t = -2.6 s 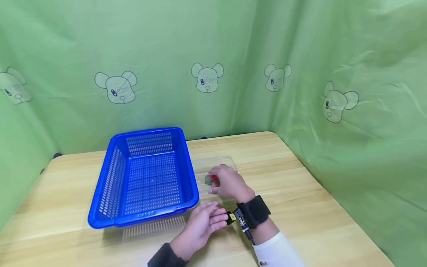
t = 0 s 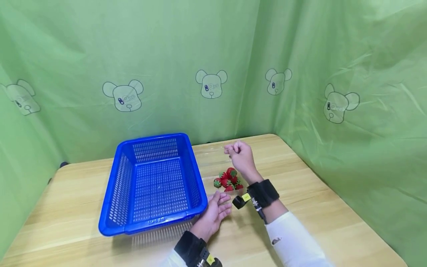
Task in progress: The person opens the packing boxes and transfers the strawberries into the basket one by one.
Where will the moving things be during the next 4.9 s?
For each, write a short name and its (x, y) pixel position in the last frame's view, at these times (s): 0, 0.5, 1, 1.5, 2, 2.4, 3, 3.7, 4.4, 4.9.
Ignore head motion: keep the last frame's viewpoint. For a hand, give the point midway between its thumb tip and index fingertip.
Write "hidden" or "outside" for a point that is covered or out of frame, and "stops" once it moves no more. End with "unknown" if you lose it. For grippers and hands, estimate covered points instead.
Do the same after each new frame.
left hand: (233, 192) (238, 195) (250, 213) (202, 195) (116, 194) (116, 195) (120, 195) stops
right hand: (241, 150) (252, 158) (249, 155) (243, 158) (243, 159) (241, 167) (238, 172) unknown

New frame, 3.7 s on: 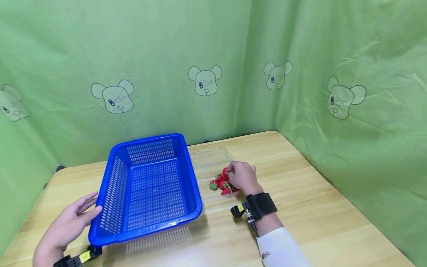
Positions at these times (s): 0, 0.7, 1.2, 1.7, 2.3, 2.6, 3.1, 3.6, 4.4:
red strawberry with green leaves: (226, 173) (225, 172) (224, 171) (222, 171) (222, 171) (222, 170) stops

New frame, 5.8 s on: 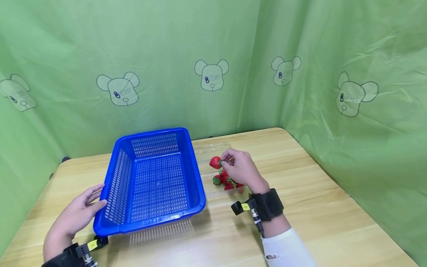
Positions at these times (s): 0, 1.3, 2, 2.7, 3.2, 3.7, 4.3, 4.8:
red strawberry with green leaves: (216, 162) (209, 164) (203, 168) (197, 170) (194, 173) (191, 177) (187, 181) (184, 184)
right hand: (231, 161) (226, 163) (219, 166) (214, 168) unknown

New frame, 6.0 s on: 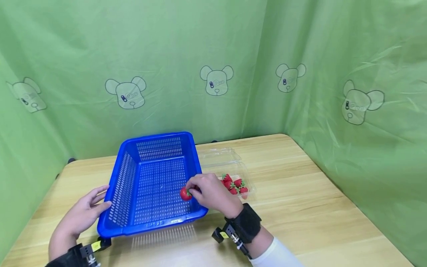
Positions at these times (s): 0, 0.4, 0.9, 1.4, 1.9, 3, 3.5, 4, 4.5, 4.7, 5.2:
red strawberry with green leaves: (186, 194) (188, 197) (177, 207) stops
right hand: (199, 189) (198, 192) (198, 192) (197, 191) (201, 185) (215, 173) (223, 172) (231, 173) (231, 177) (229, 178) (227, 179)

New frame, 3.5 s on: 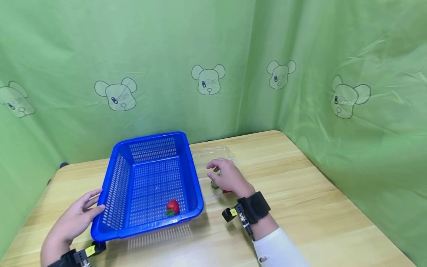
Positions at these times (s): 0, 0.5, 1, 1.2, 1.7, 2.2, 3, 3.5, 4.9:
right hand: (218, 171) (226, 171) (225, 175) (224, 176) (222, 177) (222, 180) (221, 185) stops

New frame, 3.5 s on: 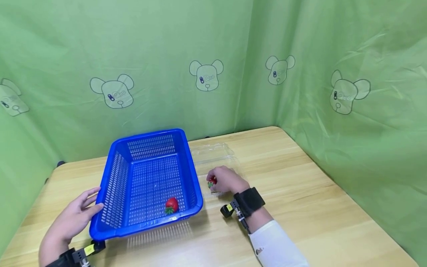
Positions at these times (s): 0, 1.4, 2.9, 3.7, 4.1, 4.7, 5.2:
red strawberry with green leaves: (212, 182) (212, 182) (213, 176) (214, 174) stops
right hand: (220, 185) (219, 183) (219, 177) (220, 175) stops

